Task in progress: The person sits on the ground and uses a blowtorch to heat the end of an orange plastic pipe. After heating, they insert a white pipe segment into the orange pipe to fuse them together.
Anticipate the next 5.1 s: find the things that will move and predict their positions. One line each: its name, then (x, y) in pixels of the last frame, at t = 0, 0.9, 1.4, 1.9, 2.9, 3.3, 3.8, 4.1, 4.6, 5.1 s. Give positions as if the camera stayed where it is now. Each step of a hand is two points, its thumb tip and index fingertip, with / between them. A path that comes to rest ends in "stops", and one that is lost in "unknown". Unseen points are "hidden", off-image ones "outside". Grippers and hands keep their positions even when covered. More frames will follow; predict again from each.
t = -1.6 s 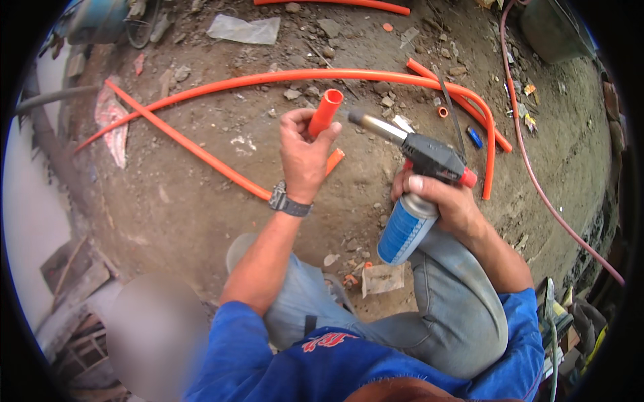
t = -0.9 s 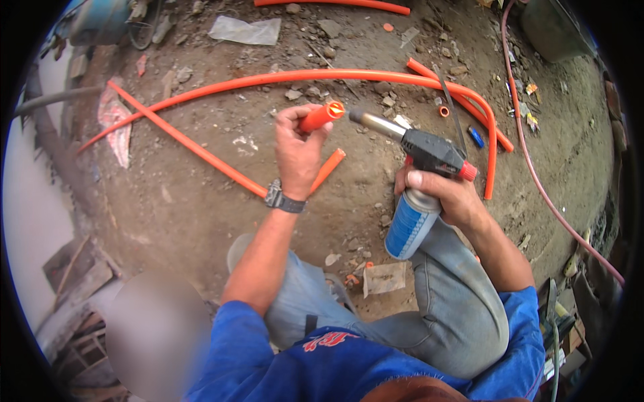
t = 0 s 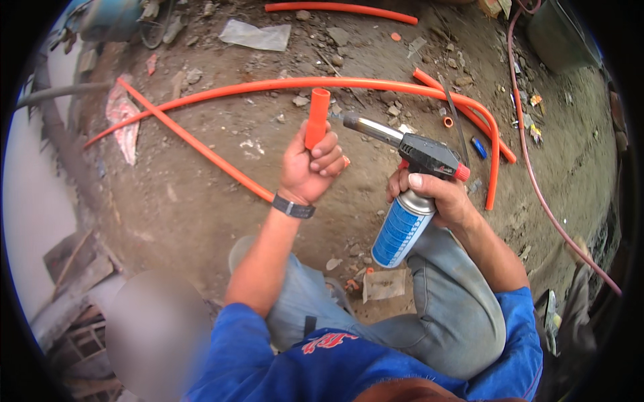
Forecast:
short orange pipe piece: (317, 119) (320, 116) (330, 116) (330, 112) (346, 115) (337, 113) (326, 118) stops
blowtorch with blue gas canister: (417, 197) (413, 181) (414, 192) (423, 188) (425, 182) (420, 187) (414, 196) (410, 197) (418, 200) (424, 187)
left hand: (307, 123)/(328, 124) (310, 119)/(326, 126) (316, 118)/(337, 120) (326, 125)/(324, 110) (344, 126)/(351, 115) (352, 128)/(339, 116) (340, 128)/(312, 119) (337, 125)/(310, 119) (332, 126)/(309, 121) (339, 130)/(313, 120)
right hand: (410, 171)/(403, 180) (403, 160)/(397, 168) (407, 167)/(401, 180) (417, 160)/(410, 171) (417, 159)/(412, 165) (411, 165)/(404, 163) (407, 170)/(401, 169) (400, 173)/(392, 168) (405, 179)/(400, 171) (413, 164)/(408, 171)

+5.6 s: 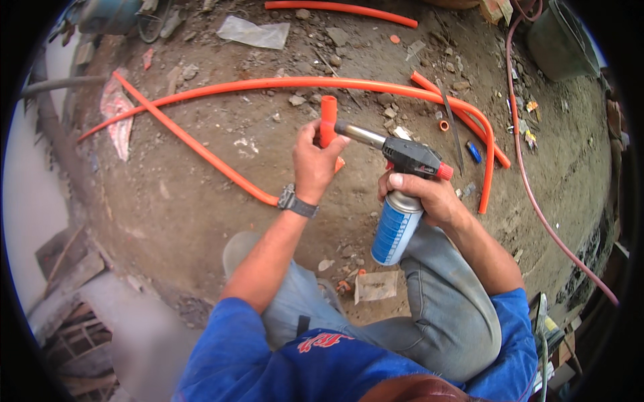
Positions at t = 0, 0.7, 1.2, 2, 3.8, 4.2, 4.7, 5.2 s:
short orange pipe piece: (328, 122) (331, 118) (328, 126) (335, 128) (344, 115) (337, 115) (336, 118) (330, 117)
blowtorch with blue gas canister: (404, 197) (411, 187) (436, 177) (442, 195) (416, 196) (412, 202) (420, 196) (417, 195)
left hand: (347, 137)/(326, 124) (347, 135)/(329, 123) (321, 123)/(329, 114) (343, 133)/(343, 119) (351, 135)/(344, 121) (350, 138)/(340, 122) (354, 137)/(334, 122) (340, 131)/(316, 119)
right hand: (394, 171)/(390, 169) (401, 162)/(396, 163) (434, 153)/(429, 151) (442, 173)/(438, 165) (408, 177)/(403, 169) (401, 182)/(398, 176) (409, 179)/(404, 168) (406, 183)/(401, 171)

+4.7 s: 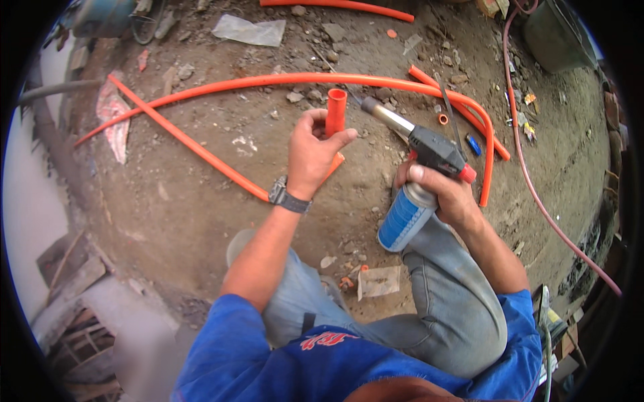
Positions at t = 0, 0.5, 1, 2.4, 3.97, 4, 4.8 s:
short orange pipe piece: (335, 114) (329, 114) (328, 110) (332, 112) (320, 112) stops
left hand: (353, 133)/(333, 118) (339, 127)/(314, 116) (338, 124)/(319, 111) (350, 137)/(335, 120) (308, 117)/(333, 111) (306, 115)/(333, 111) (311, 110)/(338, 123)
right hand: (411, 173)/(405, 163) (407, 177)/(402, 165) (416, 174)/(409, 174) (417, 164)/(409, 164) (423, 157)/(412, 164) (422, 163)/(411, 171) (414, 159)/(404, 167)

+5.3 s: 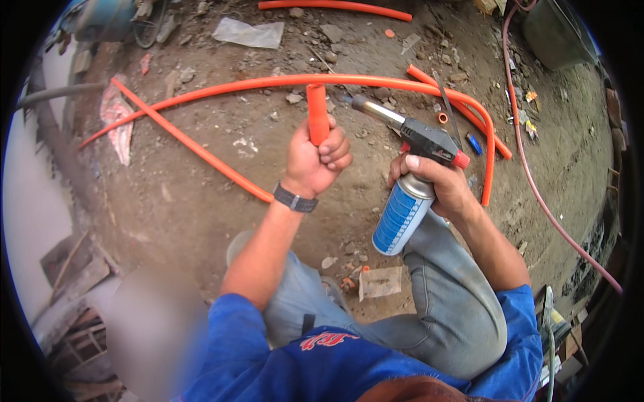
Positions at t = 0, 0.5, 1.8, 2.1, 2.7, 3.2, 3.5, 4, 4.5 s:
blowtorch with blue gas canister: (417, 183) (412, 188) (424, 184) (423, 187) (431, 181) (430, 193) (428, 197) (421, 198) (415, 189)
left hand: (319, 117)/(331, 124) (319, 117)/(330, 124) (332, 126)/(313, 111) (334, 126)/(317, 108) (312, 115)/(315, 109) (320, 120)/(323, 110) (322, 121)/(328, 113) (325, 123)/(323, 108) (345, 130)/(335, 115)
right hand: (408, 163)/(400, 170) (403, 165)/(395, 163) (414, 163)/(407, 162) (413, 165)/(405, 164) (430, 159)/(423, 159) (428, 173)/(422, 166) (422, 180)/(420, 168) (414, 184)/(412, 171) (397, 180)/(397, 165)

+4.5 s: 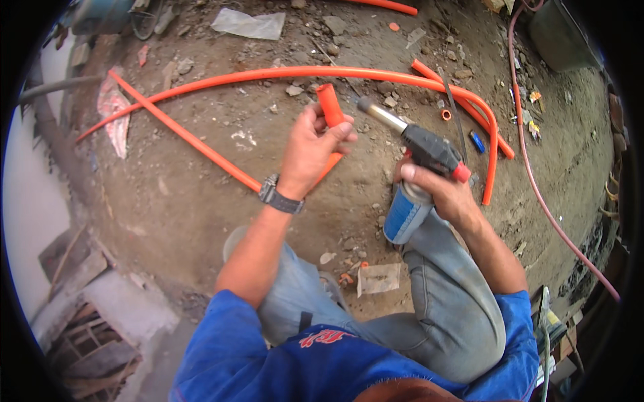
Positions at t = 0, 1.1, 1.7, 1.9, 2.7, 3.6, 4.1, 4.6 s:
short orange pipe piece: (331, 109) (331, 102) (329, 99) (333, 100) (328, 109) (327, 102) (318, 106) (323, 104)
blowtorch with blue gas canister: (418, 188) (424, 187) (420, 190) (423, 191) (432, 195) (417, 188) (416, 199) (419, 188)
left hand: (346, 125)/(336, 108) (339, 123)/(338, 110) (336, 126)/(333, 108) (342, 126)/(332, 107) (332, 122)/(311, 107) (337, 123)/(325, 107) (343, 125)/(331, 111) (345, 119)/(343, 118)
right hand: (400, 178)/(399, 162) (413, 162)/(407, 157) (412, 162)/(405, 157) (412, 172)/(404, 165) (424, 175)/(416, 176) (407, 164)/(402, 158) (410, 176)/(402, 164) (407, 169)/(401, 160)

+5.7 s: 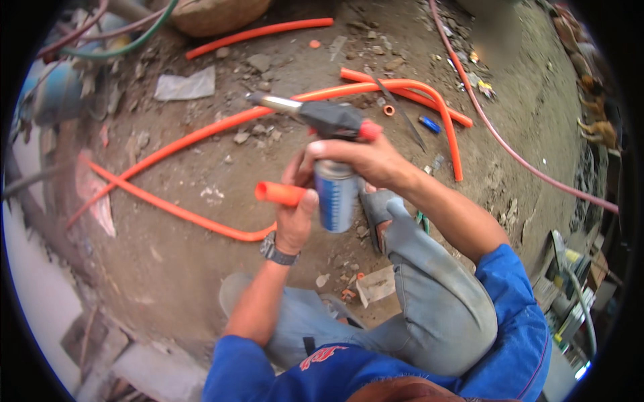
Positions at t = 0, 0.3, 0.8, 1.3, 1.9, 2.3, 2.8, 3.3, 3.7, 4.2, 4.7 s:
short orange pipe piece: (283, 194) (269, 193) (260, 174) (290, 38) (299, 27) (282, 116) (255, 160) (246, 181) (250, 187) (248, 182) (232, 184)
blowtorch with blue gas canister: (335, 163) (304, 174) (295, 147) (311, 56) (322, 47) (314, 49) stops
white pipe segment: (389, 151) (389, 151) (389, 151) (389, 151) (389, 151) (389, 151) (365, 143) (298, 193) (301, 189) (298, 181) (290, 193)
left hand: (309, 191)/(297, 153) (299, 195)/(282, 157) (295, 173)/(274, 140) (305, 57)/(301, 46) (312, 41)/(300, 32) (267, 112)/(274, 117) (229, 150)/(244, 157) (204, 160)/(221, 169) (204, 162)/(226, 170) (200, 166)/(221, 172) (174, 175)/(202, 177)
right hand: (314, 150)/(313, 135) (294, 159)/(301, 122) (318, 123)/(319, 132) (331, 37)/(330, 46) (335, 38)/(344, 50) (362, 138)/(367, 123) (376, 154)/(370, 138) (314, 202)/(297, 177) (325, 194)/(298, 173) (318, 191)/(296, 164) (304, 202)/(292, 175)

